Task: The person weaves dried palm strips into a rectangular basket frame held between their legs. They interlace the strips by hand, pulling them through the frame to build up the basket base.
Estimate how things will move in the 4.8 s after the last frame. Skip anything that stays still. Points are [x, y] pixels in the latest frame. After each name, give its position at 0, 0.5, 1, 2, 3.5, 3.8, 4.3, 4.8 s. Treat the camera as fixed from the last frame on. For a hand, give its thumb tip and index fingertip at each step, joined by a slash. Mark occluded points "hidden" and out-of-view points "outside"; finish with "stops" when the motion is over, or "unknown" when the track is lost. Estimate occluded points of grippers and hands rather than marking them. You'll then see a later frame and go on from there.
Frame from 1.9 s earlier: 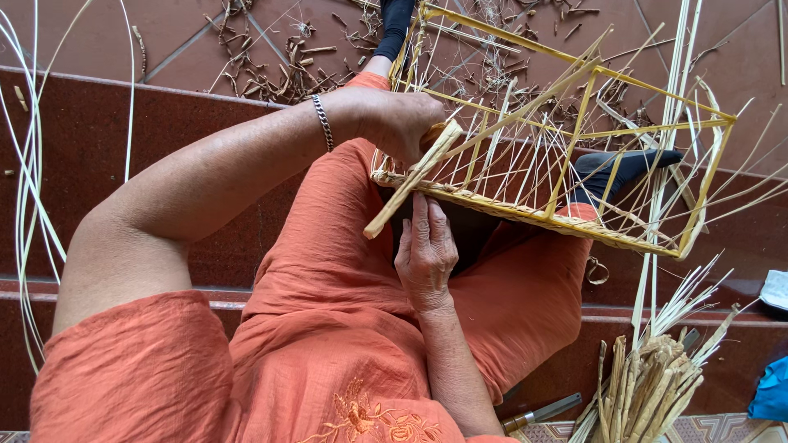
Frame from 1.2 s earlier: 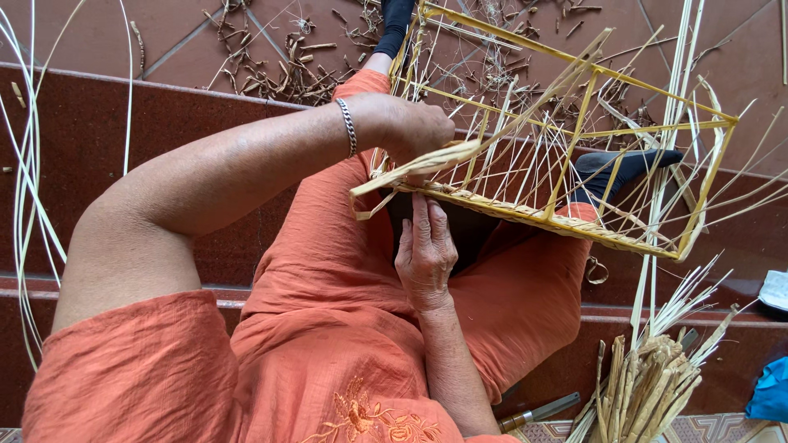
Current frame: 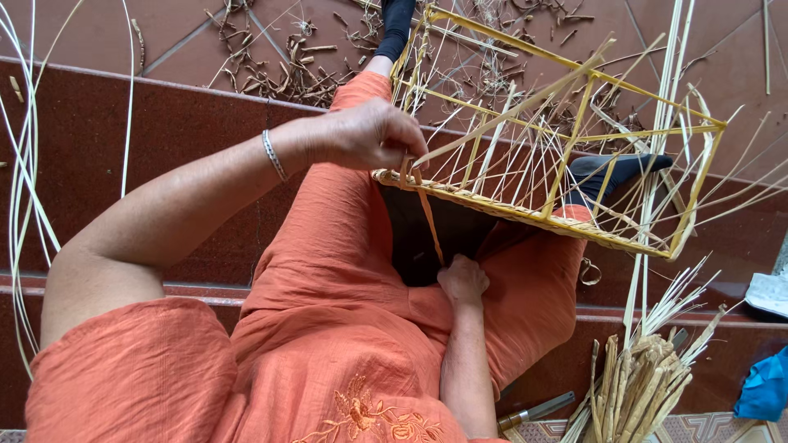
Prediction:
wide dried palm strip: [430, 224] [414, 222] [437, 206] [430, 300] [424, 237] [431, 237] [476, 253] [459, 237]
thin dried palm strip: [507, 114] [507, 113] [505, 118] [516, 129] [501, 116] [492, 109] [499, 188] [500, 144]
left hand: [406, 162]/[432, 157] [415, 188]/[437, 161] [424, 164]/[416, 167] [399, 162]/[419, 165] [419, 161]/[428, 154] [421, 168]/[425, 161] [420, 177]/[420, 168] [421, 174]/[422, 170]
right hand: [443, 268]/[450, 260] [416, 205]/[415, 210] [438, 203]/[443, 214] [441, 388]/[443, 367] [425, 220]/[429, 204] [418, 210]/[422, 188] [417, 210]/[423, 186] [412, 193]/[420, 188]

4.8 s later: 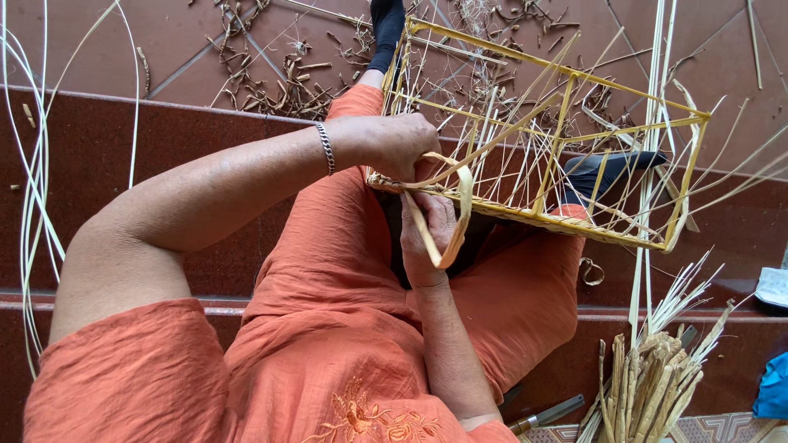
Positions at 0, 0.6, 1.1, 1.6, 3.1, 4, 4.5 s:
wide dried palm strip: [457, 240] [441, 223] [414, 225] [410, 218] [545, 317] [433, 215] [441, 209]
thin dried palm strip: [490, 145] [498, 158] [499, 153] [493, 151] [317, 127] [461, 190] [481, 182]
left hand: [417, 180]/[417, 175] [416, 177]/[421, 174] [406, 186]/[418, 183] [413, 190]/[428, 167] [403, 170]/[411, 164] [418, 156]/[430, 148] [421, 184]/[428, 179]
right hand: [408, 197]/[415, 192] [404, 199]/[410, 203] [416, 259]/[419, 256] [408, 211]/[410, 201] [591, 352]/[558, 342] [439, 218]/[439, 206] [421, 217]/[425, 198]

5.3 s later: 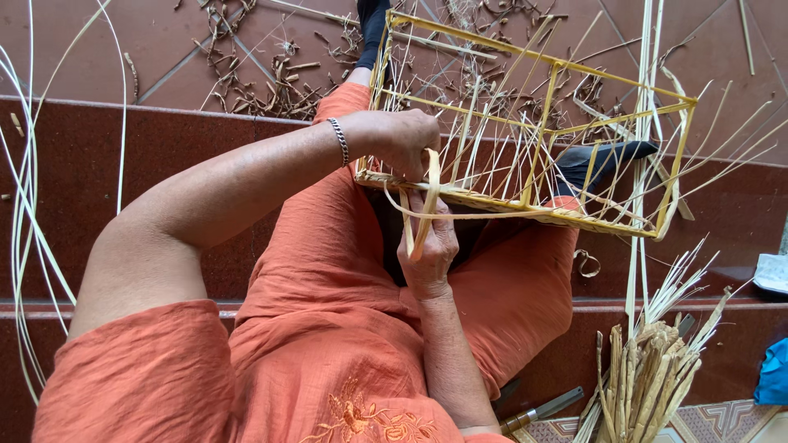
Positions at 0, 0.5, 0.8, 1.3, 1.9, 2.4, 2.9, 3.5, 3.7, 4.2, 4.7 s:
wide dried palm strip: [430, 207] [426, 204] [421, 162] [427, 227] [409, 211] [410, 214] [385, 228] [466, 291] [509, 310] [443, 258] [429, 208]
thin dried palm strip: [474, 215] [481, 170] [480, 187] [474, 216] [461, 152] [478, 130] [470, 89] [468, 105] [474, 103] [480, 248] [469, 203]
left hand: [414, 179]/[415, 174] [412, 182]/[421, 171] [416, 160]/[418, 157] [383, 187]/[420, 181] [400, 190]/[413, 167] [402, 189]/[401, 177] [415, 170]/[404, 166] [386, 142]/[436, 130] [418, 142]/[436, 143] [434, 185]/[445, 157] [413, 177]/[424, 170]
right hand: [412, 212]/[421, 190] [412, 196]/[424, 199] [405, 219]/[413, 221] [426, 246]/[438, 230] [407, 214]/[405, 218] [410, 228]/[412, 236] [362, 260]/[375, 272] [479, 357]/[481, 325] [546, 340]/[529, 327] [466, 236]/[457, 255] [427, 220]/[426, 198]

